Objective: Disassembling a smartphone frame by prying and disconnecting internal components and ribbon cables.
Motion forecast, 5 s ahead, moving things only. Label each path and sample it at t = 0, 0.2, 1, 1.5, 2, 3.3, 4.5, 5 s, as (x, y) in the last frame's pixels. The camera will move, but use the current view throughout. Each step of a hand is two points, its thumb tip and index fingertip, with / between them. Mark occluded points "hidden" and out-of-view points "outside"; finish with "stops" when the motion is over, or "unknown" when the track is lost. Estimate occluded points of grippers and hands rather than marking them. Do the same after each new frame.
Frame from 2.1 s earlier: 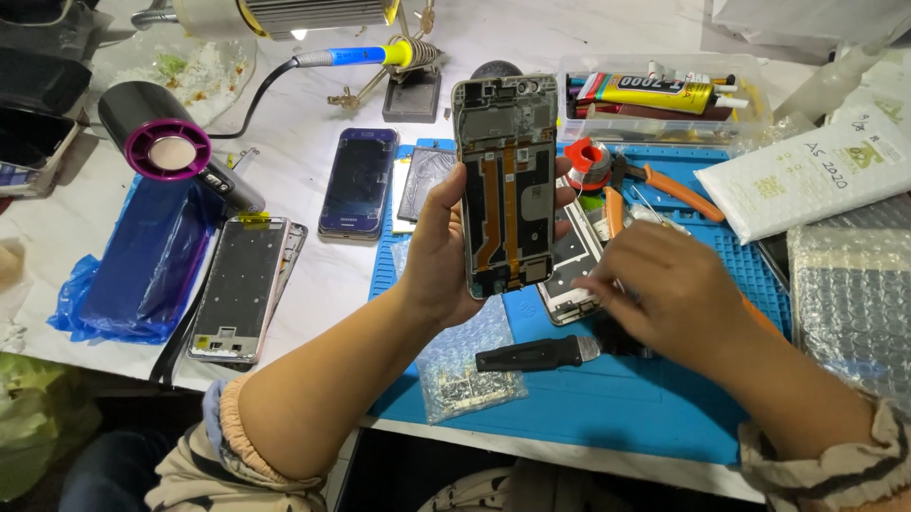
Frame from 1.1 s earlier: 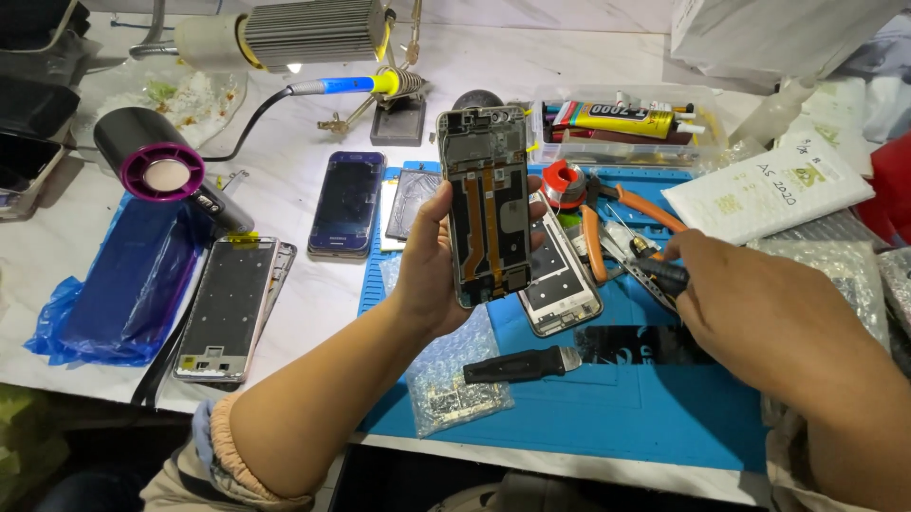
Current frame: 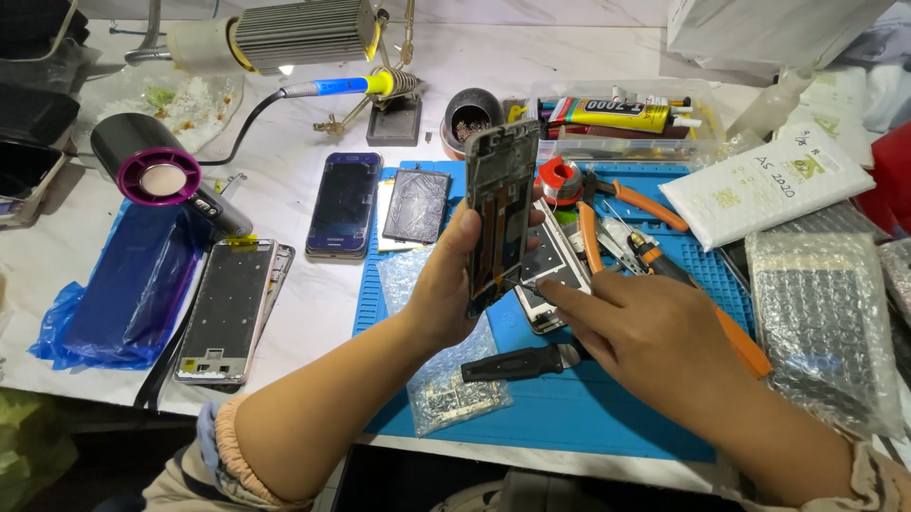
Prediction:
opened smartphone frame with orange ribbon cables: (500, 216) (508, 220) (502, 225) (506, 229) (501, 227) (481, 215) (488, 217) (490, 218)
left hand: (474, 216)/(523, 187) (489, 235)/(523, 194) (488, 218)/(513, 190) (490, 228)/(510, 189) (486, 223)/(503, 187) (432, 192)/(509, 180) (445, 198)/(520, 187) (448, 210)/(522, 198)
right hand: (571, 310)/(548, 291) (560, 316)/(542, 282) (543, 315)/(549, 267) (564, 285)/(557, 299) (554, 306)/(565, 268) (556, 302)/(549, 282) (550, 309)/(543, 291) (553, 309)/(547, 293)

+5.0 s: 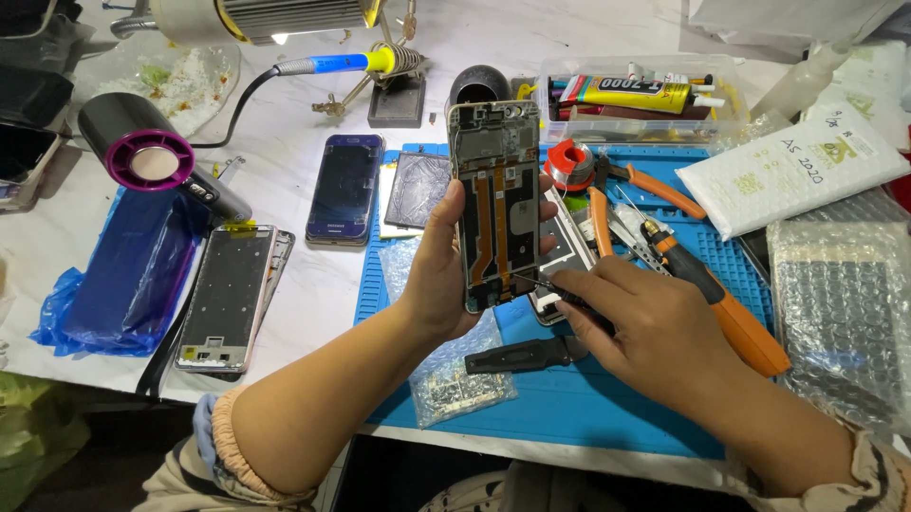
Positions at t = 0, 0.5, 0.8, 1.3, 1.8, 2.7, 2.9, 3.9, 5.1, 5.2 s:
opened smartphone frame with orange ribbon cables: (497, 203) (496, 206) (506, 211) (505, 211) (498, 216) (524, 215) (519, 213) (503, 207) (482, 195) (482, 195)
left hand: (452, 195)/(531, 182) (458, 194)/(529, 178) (476, 200)/(529, 173) (472, 200)/(530, 183) (477, 197)/(505, 173) (511, 231)/(527, 172) (505, 224)/(521, 169) (484, 200)/(519, 175) (446, 178)/(515, 166) (446, 179)/(513, 162)
right hand: (563, 300)/(556, 283) (566, 301)/(555, 284) (563, 305)/(549, 288) (562, 303)/(554, 285) (568, 300)/(544, 287) (565, 310)/(563, 290) (567, 295)/(562, 276) (575, 297)/(555, 263) (572, 303)/(558, 273) (572, 305)/(557, 273)

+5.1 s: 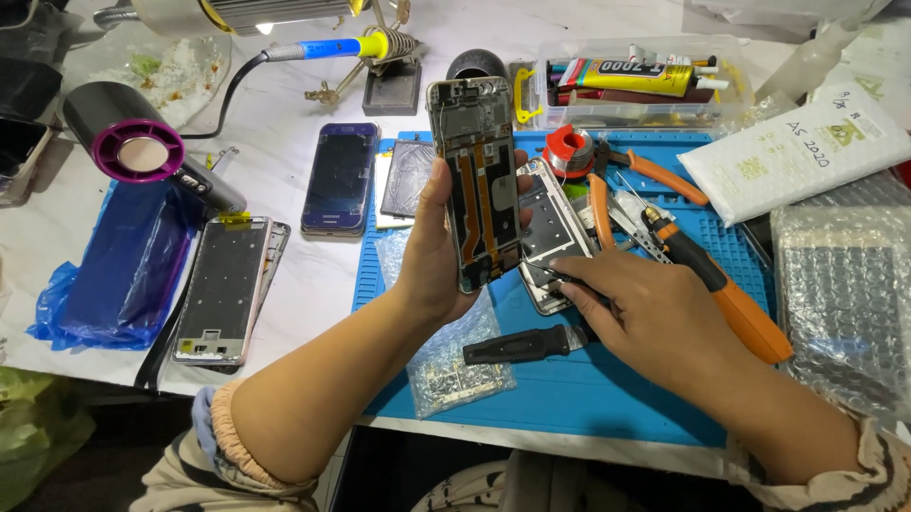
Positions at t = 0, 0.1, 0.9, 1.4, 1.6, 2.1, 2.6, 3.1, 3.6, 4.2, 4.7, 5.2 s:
opened smartphone frame with orange ribbon cables: (477, 182) (477, 182) (491, 192) (494, 191) (491, 192) (483, 187) (474, 186) (479, 188) (487, 191) (474, 190) (485, 210) (500, 217)
left hand: (439, 165)/(511, 152) (439, 166)/(508, 148) (456, 194)/(524, 167) (464, 195)/(522, 164) (459, 196)/(520, 165) (454, 189)/(512, 160) (434, 175)/(505, 153) (444, 181)/(515, 161) (455, 200)/(509, 164) (429, 178)/(501, 155) (433, 194)/(516, 178) (447, 204)/(525, 183)
right hand: (571, 292)/(556, 262) (570, 294)/(555, 262) (577, 278)/(583, 303) (581, 272)/(577, 241) (557, 291)/(581, 227) (565, 290)/(559, 249) (572, 289)/(565, 263) (570, 292)/(562, 264) (571, 281)/(582, 232) (571, 274)/(566, 247) (555, 274)/(552, 265) (565, 270)/(564, 263)

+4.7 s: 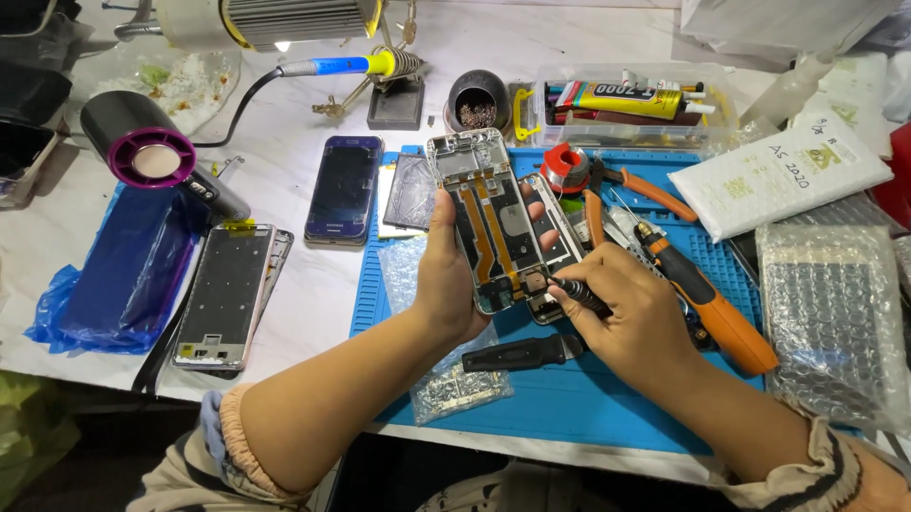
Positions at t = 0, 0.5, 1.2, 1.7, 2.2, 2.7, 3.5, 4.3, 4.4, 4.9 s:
opened smartphone frame with orange ribbon cables: (488, 220) (502, 228) (481, 200) (484, 198) (483, 197) (524, 206) (494, 203) (508, 209) stops
black precision screwdriver: (579, 293) (587, 285) (584, 275) (591, 276) (589, 276) (575, 278) stops
left hand: (439, 205)/(518, 191) (452, 214)/(526, 196) (430, 181)/(510, 168) (437, 189)/(514, 174) (437, 191)/(511, 172) (496, 237)/(538, 187) (461, 228)/(514, 178) (482, 224)/(522, 183) (479, 223)/(522, 181) (476, 207)/(523, 176)
right hand: (554, 283)/(552, 275) (564, 279)/(563, 273) (584, 276)/(573, 261) (584, 279)/(571, 263) (584, 283)/(574, 266) (580, 283)/(565, 279) (548, 307)/(586, 241) (570, 293)/(601, 224) (565, 298)/(595, 224) (574, 278)/(561, 251)

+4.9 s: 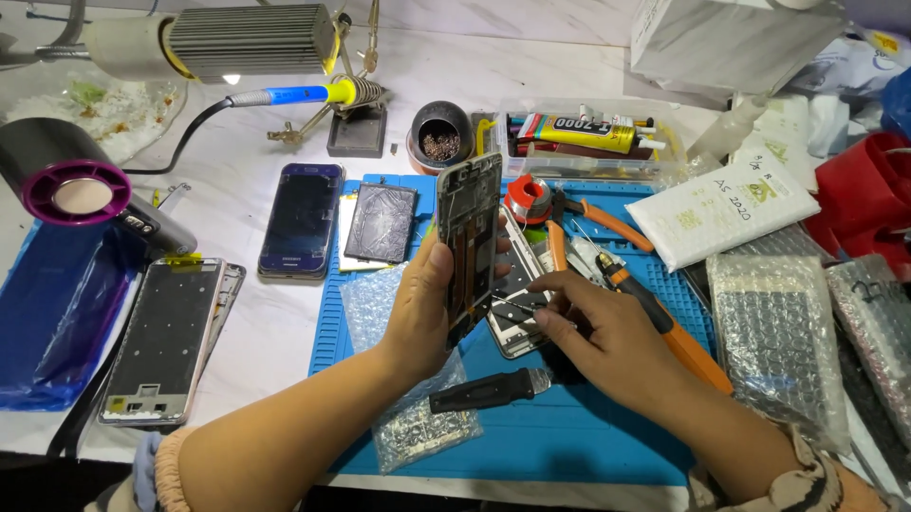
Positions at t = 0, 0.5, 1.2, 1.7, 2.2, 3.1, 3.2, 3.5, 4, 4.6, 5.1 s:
opened smartphone frame with orange ribbon cables: (470, 247) (449, 239) (437, 237) (440, 239) (447, 240) (461, 246) (462, 247) (464, 251) (477, 253) (481, 261) (482, 260)
black precision screwdriver: (545, 314) (545, 312) (544, 336) (545, 338) (544, 342) (523, 348) (522, 347) (521, 349) (527, 348) (522, 349) (536, 344)
left hand: (441, 248)/(488, 213) (408, 223)/(480, 211) (386, 210)/(475, 203) (390, 205)/(482, 213) (394, 204)/(480, 199) (424, 231)/(495, 223) (424, 232)/(495, 222) (434, 238)/(486, 216) (471, 272)/(483, 211) (477, 266)/(495, 230) (476, 268)/(494, 226)
right hand: (541, 314)/(528, 287) (541, 323)/(522, 298) (540, 345)/(497, 295) (549, 351)/(502, 292) (535, 354)/(527, 323) (526, 361)/(511, 331) (527, 362)/(510, 331) (527, 366)/(510, 333) (528, 375)/(509, 342) (511, 357)/(512, 338) (526, 357)/(546, 302)

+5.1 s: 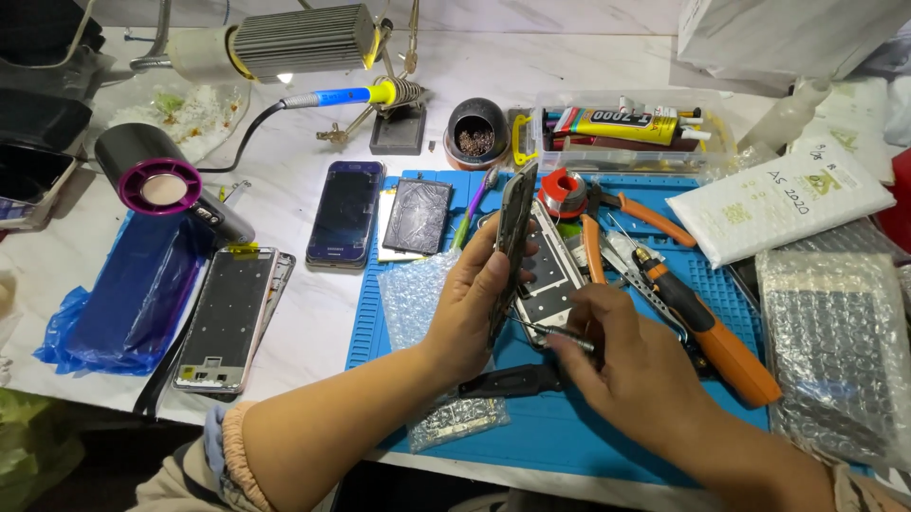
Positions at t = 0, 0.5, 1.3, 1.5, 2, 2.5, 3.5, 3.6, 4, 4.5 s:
opened smartphone frame with orange ribbon cables: (511, 252) (501, 247) (483, 239) (478, 236) (484, 244) (466, 246) (476, 237) (481, 239) (468, 230) (466, 230)
black precision screwdriver: (565, 337) (558, 336) (560, 330) (558, 329) (547, 338) (549, 337) (572, 337) (574, 337) (543, 346) (543, 346)
left hand: (503, 259)/(524, 219) (492, 249)/(517, 214) (453, 221)/(507, 210) (443, 217)/(509, 209) (457, 232)/(507, 213) (467, 272)/(436, 205) (431, 238)/(508, 201) (431, 232)/(523, 210) (412, 216)/(510, 199) (413, 218)/(503, 197)
right hand: (555, 350)/(576, 295) (558, 329)/(556, 281) (552, 343)/(548, 297) (552, 345)/(544, 300) (542, 350)/(523, 322) (545, 348)/(526, 309) (559, 340)/(527, 321) (563, 344)/(534, 325) (540, 360)/(518, 327) (541, 359)/(519, 334)

